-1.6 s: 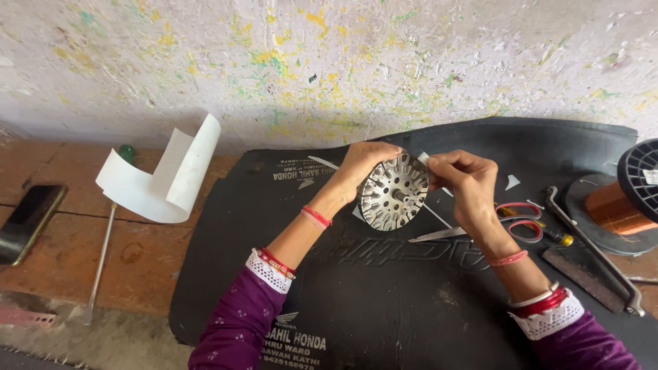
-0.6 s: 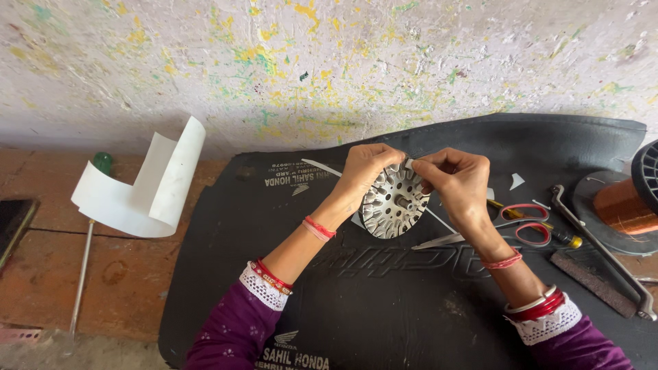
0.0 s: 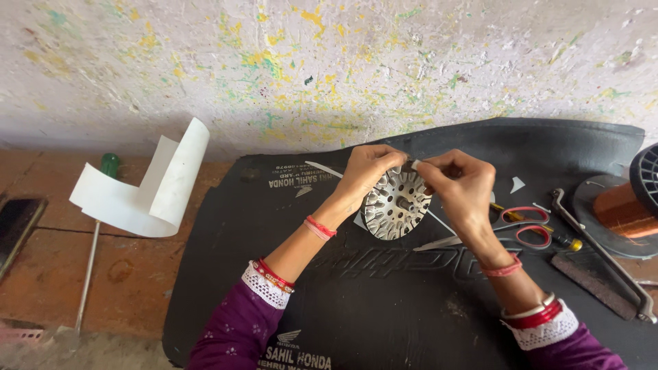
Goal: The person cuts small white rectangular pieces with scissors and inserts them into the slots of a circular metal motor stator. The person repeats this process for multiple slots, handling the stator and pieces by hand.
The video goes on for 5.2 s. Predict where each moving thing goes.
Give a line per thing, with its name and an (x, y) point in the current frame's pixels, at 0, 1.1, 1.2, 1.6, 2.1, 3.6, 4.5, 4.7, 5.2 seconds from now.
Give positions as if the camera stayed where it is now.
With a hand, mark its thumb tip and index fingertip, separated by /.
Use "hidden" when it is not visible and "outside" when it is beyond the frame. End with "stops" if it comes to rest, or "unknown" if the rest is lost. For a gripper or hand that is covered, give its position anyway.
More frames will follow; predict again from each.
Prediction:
round slotted metal motor stator: (396, 201) (382, 193) stops
scissors with black and red handles: (479, 235) (479, 235) (479, 235) (476, 232) (497, 226) (467, 218) (464, 219) (465, 221) (466, 225)
small white rectangular insulation piece: (414, 164) (429, 214) (428, 213) (427, 211) (419, 202) (459, 180) (457, 188) stops
left hand: (402, 156)/(406, 162) (424, 215)/(431, 198) (424, 213)/(429, 202) (425, 212)/(427, 202) (417, 204)/(421, 193) (460, 179)/(461, 174) (460, 185)/(459, 184) stops
right hand: (421, 165)/(424, 166) (479, 196)/(475, 176) (491, 210)/(484, 197) (535, 241)/(504, 208) (529, 246)/(536, 223) (470, 278)/(437, 231) (469, 283)/(441, 243) (471, 289)/(444, 248) (463, 285)/(446, 255)

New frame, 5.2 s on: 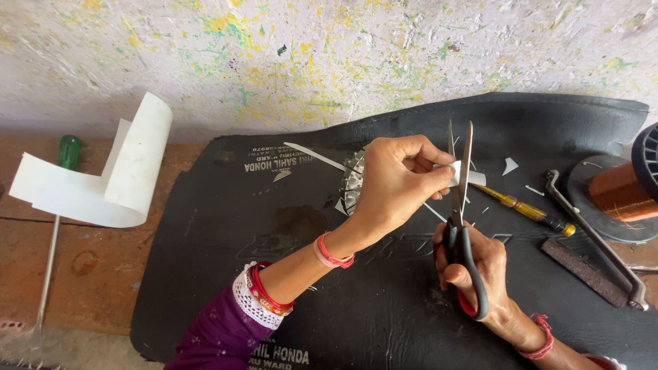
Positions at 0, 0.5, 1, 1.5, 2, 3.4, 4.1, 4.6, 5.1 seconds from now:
small white rectangular insulation piece: (451, 174) (450, 174) (456, 190) (457, 193) (459, 202) (453, 165) (455, 174) (457, 175) (458, 179)
left hand: (451, 168)/(452, 166) (449, 166)/(449, 164) (459, 183)/(461, 181) (461, 183)/(460, 182) (463, 191)/(463, 189) (450, 163)/(454, 153) (453, 168)/(458, 160) (458, 168)/(462, 161) (460, 171)/(463, 164)
right hand: (454, 276)/(436, 242) (441, 267)/(438, 248) (447, 274)/(439, 243) (441, 266)/(438, 241) (443, 271)/(445, 245) (438, 252)/(439, 218) (435, 271)/(434, 223) (448, 273)/(435, 224) (444, 275)/(435, 224)

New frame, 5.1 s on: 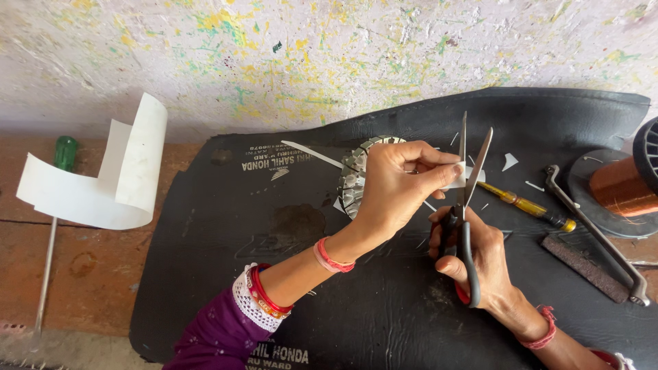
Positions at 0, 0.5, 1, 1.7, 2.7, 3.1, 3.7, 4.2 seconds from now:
left hand: (457, 167)/(460, 160) (455, 169)/(455, 165) (458, 173)/(459, 170) (457, 175)/(455, 173) (456, 173)/(453, 172) (456, 172)/(456, 170) (459, 171)/(459, 169) (455, 169)/(454, 168)
right hand: (442, 271)/(433, 221) (445, 277)/(432, 226) (458, 283)/(433, 232) (463, 287)/(431, 232) (460, 283)/(432, 234) (459, 284)/(438, 242) (450, 279)/(443, 247) (442, 274)/(443, 252)

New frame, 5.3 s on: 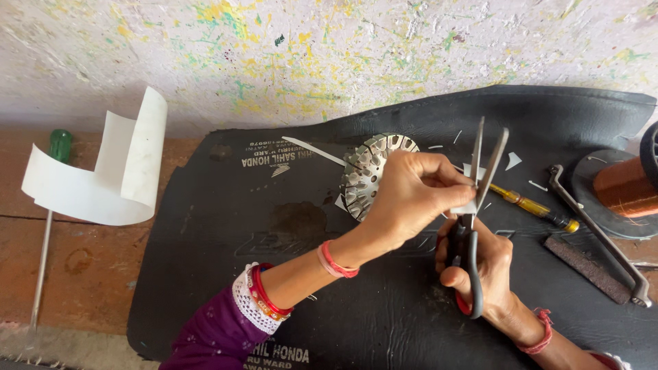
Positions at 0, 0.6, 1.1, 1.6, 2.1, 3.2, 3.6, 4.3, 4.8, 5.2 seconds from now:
round slotted metal motor stator: (370, 174) (370, 174) (370, 174) (370, 174) (370, 174) (370, 174) (370, 174) (370, 174) (370, 174) (385, 178)
scissors with black and red handles: (470, 214) (482, 201) (489, 170) (490, 176) stops
small white rectangular insulation piece: (466, 205) (475, 211) (441, 165) (448, 144) (432, 112) (435, 128) (434, 128) (441, 131) (436, 131) (414, 146)
left hand: (471, 190)/(469, 190) (481, 198)/(483, 196) (444, 151)/(451, 148) (439, 133)/(438, 127) (425, 128)/(428, 110) (434, 142)/(436, 124) (431, 135)/(431, 128) (435, 139)/(435, 133) (414, 122)/(414, 98) (401, 116)/(401, 119)
right hand: (448, 279)/(443, 236) (449, 240)/(456, 225) (500, 199)/(511, 172) (447, 158)/(456, 130) (438, 122)/(444, 108) (449, 131)/(448, 123) (445, 133)/(445, 124) (446, 138)/(444, 128) (446, 135)/(446, 135) (423, 149)/(423, 155)

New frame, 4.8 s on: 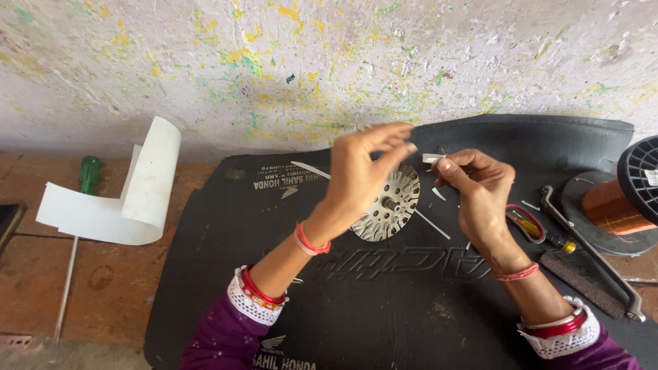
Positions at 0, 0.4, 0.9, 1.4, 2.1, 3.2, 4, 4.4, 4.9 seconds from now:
round slotted metal motor stator: (388, 202) (384, 202) (392, 206) (394, 209) (393, 210) (394, 213) stops
small white rectangular insulation piece: (433, 158) (414, 172) (412, 171) (414, 175) (419, 177) (419, 181) (423, 181) (425, 183) (419, 178)
left hand: (410, 151)/(410, 130) (399, 145)/(401, 147) (405, 147)/(415, 149) (405, 166)/(418, 154) (408, 175)/(419, 158) (410, 172)/(422, 168) (414, 180)/(417, 168) (415, 179)/(418, 167) (408, 165)/(417, 166)
right hand: (442, 162)/(442, 162) (421, 175)/(421, 180) (420, 175)/(420, 177) (423, 177)/(423, 178) (421, 184)/(425, 187) (422, 187)/(429, 194) (423, 185)/(428, 190) (424, 186)/(425, 182) (423, 185)/(423, 182)

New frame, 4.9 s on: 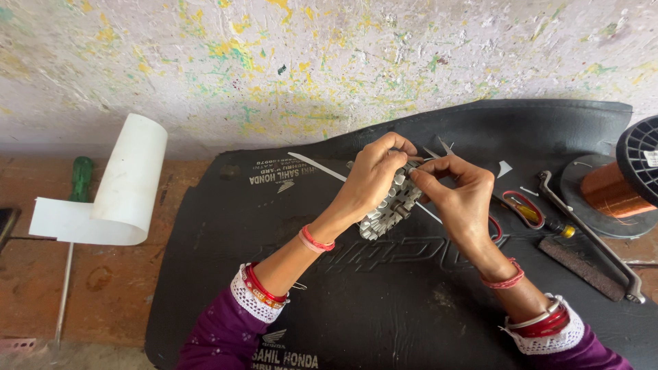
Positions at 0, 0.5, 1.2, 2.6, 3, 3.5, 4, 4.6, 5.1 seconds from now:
round slotted metal motor stator: (389, 207) (387, 206) (386, 206) (362, 189) stops
small white rectangular insulation piece: (413, 168) (415, 170) (411, 169) (424, 156) (429, 163) (430, 171) (433, 167) (427, 172) (427, 175)
left hand: (402, 155)/(411, 155) (400, 159)/(409, 154) (402, 162)/(411, 157) (419, 158)/(417, 154) (425, 158)/(419, 166) (426, 173)/(425, 165) (433, 178)/(431, 169) (421, 167)/(425, 165) (423, 169)/(424, 171)
right hand: (417, 175)/(417, 172) (414, 175)/(423, 162) (419, 176)/(418, 169) (435, 169)/(454, 146) (436, 178)/(457, 152) (434, 178)/(434, 158) (444, 167)/(439, 160) (439, 171)/(437, 163) (439, 174)/(435, 168)

